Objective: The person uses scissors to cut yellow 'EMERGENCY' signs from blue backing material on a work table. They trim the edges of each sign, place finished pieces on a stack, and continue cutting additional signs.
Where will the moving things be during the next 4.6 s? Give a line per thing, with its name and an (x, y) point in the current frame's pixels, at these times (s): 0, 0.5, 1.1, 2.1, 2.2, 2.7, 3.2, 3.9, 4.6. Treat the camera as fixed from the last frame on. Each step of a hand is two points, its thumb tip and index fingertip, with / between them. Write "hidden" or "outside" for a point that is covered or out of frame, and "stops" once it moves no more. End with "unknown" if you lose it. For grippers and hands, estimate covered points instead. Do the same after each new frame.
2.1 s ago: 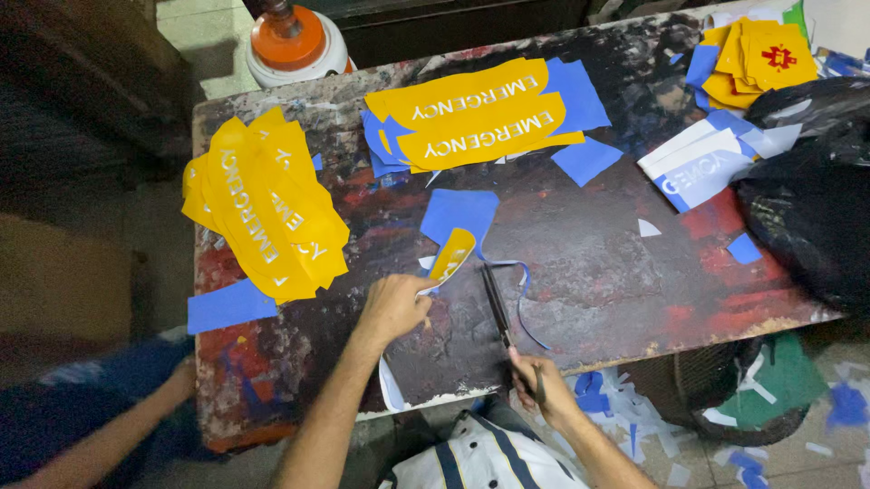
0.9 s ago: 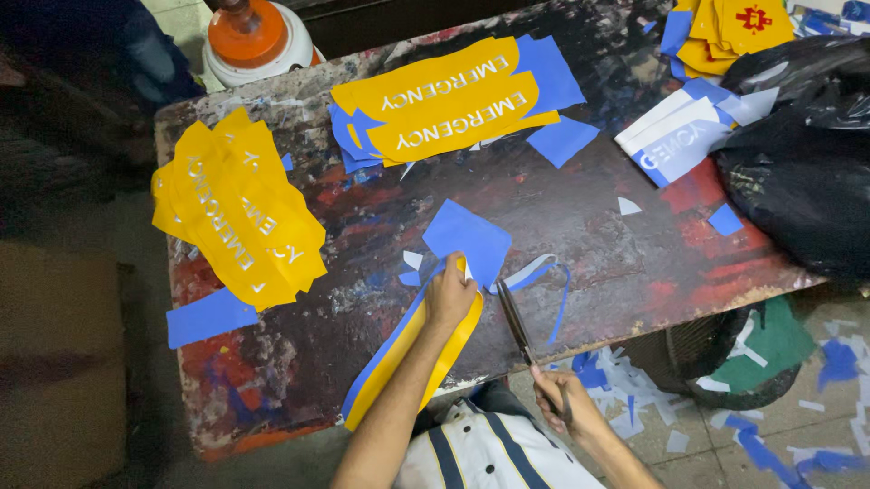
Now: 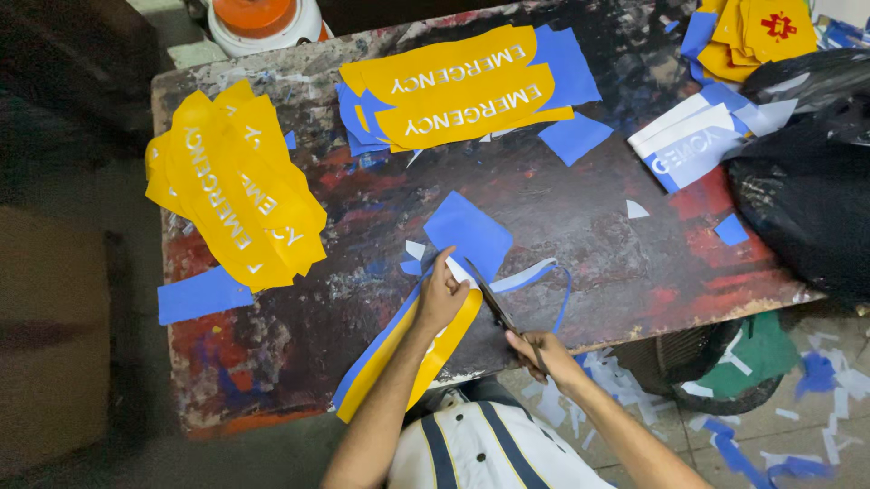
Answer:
large brass-handled scissors: (504, 322) (500, 315) (495, 315) (497, 312) (494, 309) (481, 292) (524, 262) (572, 284) (548, 344)
single yellow EMERGENCY sign: (397, 340) (390, 341) (386, 349) (382, 363) (381, 363) (380, 366) (411, 342) (357, 178) (440, 248)
blue offcut with thin tail: (469, 232) (463, 232) (461, 232) (451, 236) (450, 236) (446, 237) (510, 202) (537, 179) (537, 179)
left hand: (467, 283)/(452, 247) (461, 283)/(441, 246) (457, 283)/(437, 247) (450, 288)/(445, 280) (448, 288)/(443, 279) (444, 288)/(437, 277) (403, 280)/(389, 265) (426, 246)/(426, 237) (497, 307)/(476, 278)
right hand: (511, 334)/(523, 360) (508, 326)/(529, 349) (502, 326)/(522, 348) (504, 324)/(523, 340) (501, 320)/(521, 336) (485, 302)/(508, 315) (531, 275)/(548, 297) (579, 302)/(586, 328) (554, 369)/(562, 394)

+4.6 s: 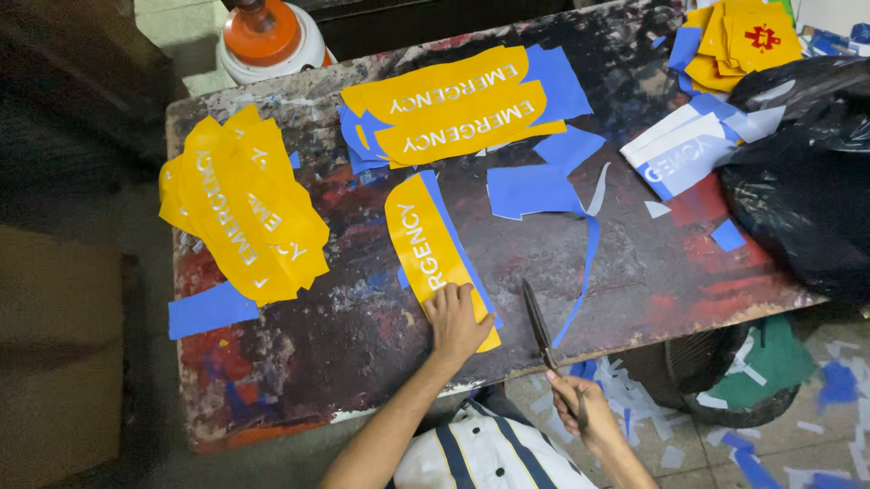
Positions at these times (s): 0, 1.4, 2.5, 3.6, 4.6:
large brass-handled scissors: (545, 350) (528, 382) (504, 398) (487, 376) (481, 352)
single yellow EMERGENCY sign: (435, 258) (423, 263) (419, 264) stops
left hand: (493, 315)/(471, 287) (480, 323)/(462, 299) (456, 329)/(453, 316) (452, 326)/(450, 322) (451, 328)/(449, 324)
right hand: (552, 375)/(560, 399) (530, 393)/(550, 421) (505, 413)/(515, 440) (488, 395)/(502, 421) (482, 371)/(498, 395)

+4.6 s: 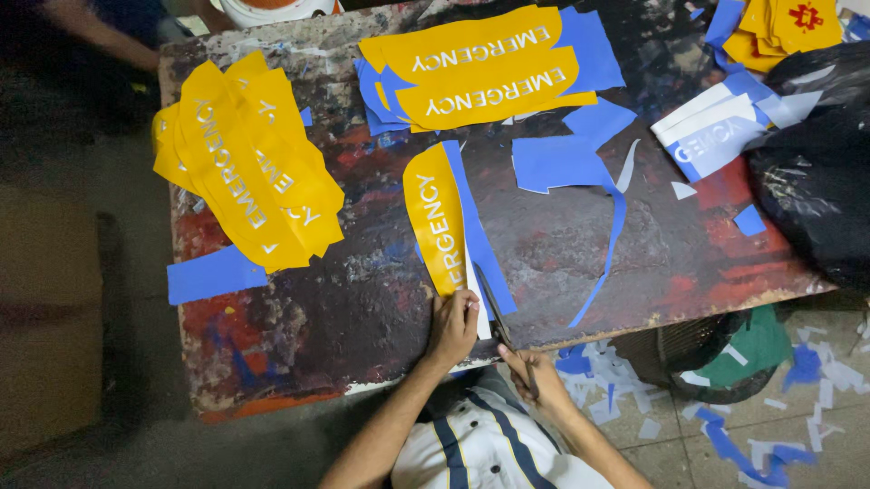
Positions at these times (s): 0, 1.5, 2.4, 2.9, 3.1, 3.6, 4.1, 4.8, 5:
large brass-handled scissors: (503, 330) (504, 339) (485, 318) (484, 316) (483, 313) (473, 292) (474, 294) (466, 274) (464, 262)
single yellow EMERGENCY sign: (440, 238) (451, 250) (442, 251) stops
left hand: (475, 305)/(473, 300) (481, 241)/(455, 215) (452, 252)/(450, 244) (451, 253)/(442, 230) (449, 254)/(437, 225) (449, 252)/(434, 223) stops
right hand: (503, 348)/(518, 373) (495, 343)/(509, 365) (485, 329)/(500, 360) (481, 333)/(497, 358) (482, 330)/(496, 359) (472, 304)/(482, 332) (471, 306)/(484, 330) (466, 289)/(475, 310) (464, 276)/(476, 299)

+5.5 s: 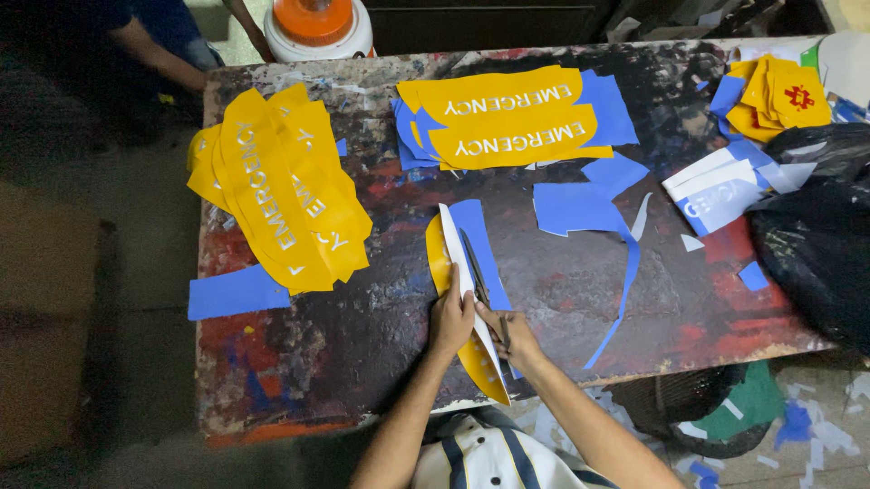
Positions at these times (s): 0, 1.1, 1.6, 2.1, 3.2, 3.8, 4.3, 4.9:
large brass-handled scissors: (485, 296) (477, 266) (491, 264) (604, 276) stops
single yellow EMERGENCY sign: (459, 295) (461, 296) (468, 302) (410, 301) (406, 354) (367, 349) (374, 348) (379, 351)
left hand: (470, 292)/(453, 263) (470, 294)/(455, 266) (456, 286)/(444, 262) (419, 293)/(374, 273) (351, 405)/(361, 376) (441, 308)/(431, 313) (451, 308)/(448, 303) (443, 311)/(445, 290)
right hand: (480, 306)/(485, 333) (476, 272)/(485, 297) (491, 273)/(501, 295) (590, 309)/(601, 306) (489, 300)/(488, 298) (453, 325)/(458, 319) (586, 302)/(597, 289) (593, 315)/(602, 313)

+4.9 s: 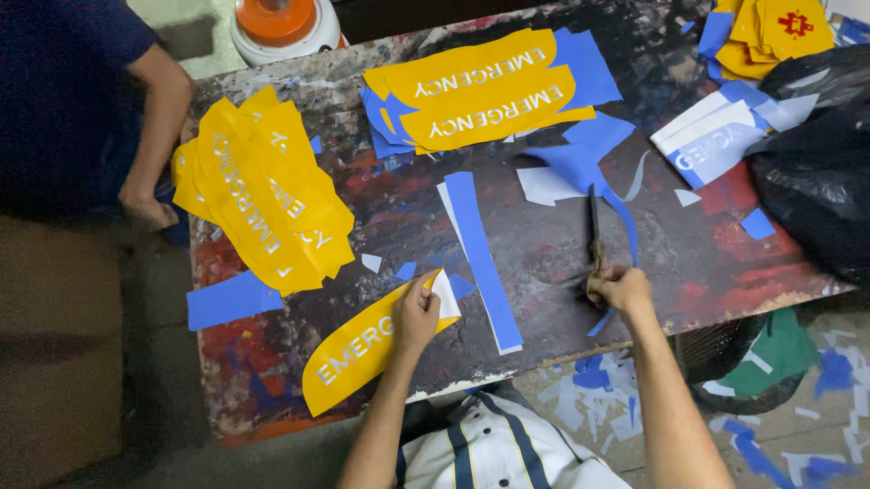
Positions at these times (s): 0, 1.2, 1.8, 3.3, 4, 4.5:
large brass-handled scissors: (597, 249) (473, 341) (474, 338) (610, 259) stops
single yellow EMERGENCY sign: (375, 340) (372, 337) (375, 335) (242, 176) (257, 193) (257, 193)
blue offcut with thin tail: (574, 163) (672, 125) (707, 58) stops
long blue strip: (480, 261) (480, 261) (480, 261) (466, 234) (774, 208) (774, 208)
white backing strip: (446, 206) (446, 206) (446, 206) (438, 200) (669, 197) (669, 197)
white backing strip: (508, 349) (508, 349) (508, 349) (492, 309) (786, 267) (786, 267)
left hand: (434, 295)/(434, 274) (436, 293)/(437, 274) (439, 290)/(438, 273) (282, 199)/(247, 179) (433, 140)/(407, 106) (425, 142)/(416, 149)
right hand: (590, 283)/(600, 280) (478, 357)/(489, 383) (475, 356)/(487, 381) (491, 302)/(497, 289) (754, 309)/(780, 299) (669, 307)/(671, 299)

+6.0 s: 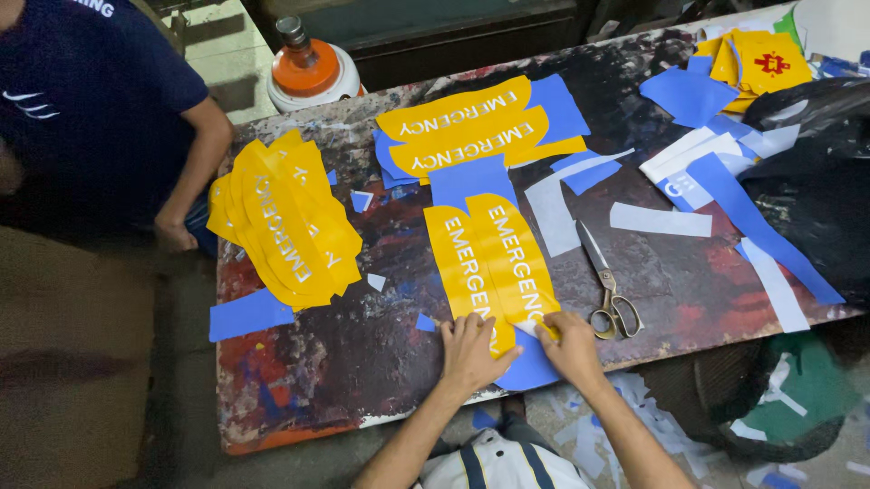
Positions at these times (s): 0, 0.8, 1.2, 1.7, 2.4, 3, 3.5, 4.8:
large brass-handled scissors: (608, 281) (608, 281) (608, 281) (608, 281) (606, 282) (605, 284) (618, 351) (528, 414)
blue sheet with two yellow EMERGENCY signs: (492, 269) (496, 272) (491, 276) (489, 280) (487, 280) (485, 273) (495, 244) (503, 248)
left hand: (518, 354)/(492, 321) (518, 329)/(494, 303) (486, 321)/(476, 289) (512, 346)/(491, 306) (501, 346)/(505, 318) (495, 329)/(494, 321) (511, 325)/(498, 288) (512, 326)/(508, 316)
right hand: (539, 328)/(545, 319) (536, 334)/(550, 338) (530, 333)/(544, 335) (525, 362)/(532, 337) (588, 320)/(608, 301) (604, 312)/(617, 315) (605, 393)/(612, 393) (537, 437)/(526, 458)

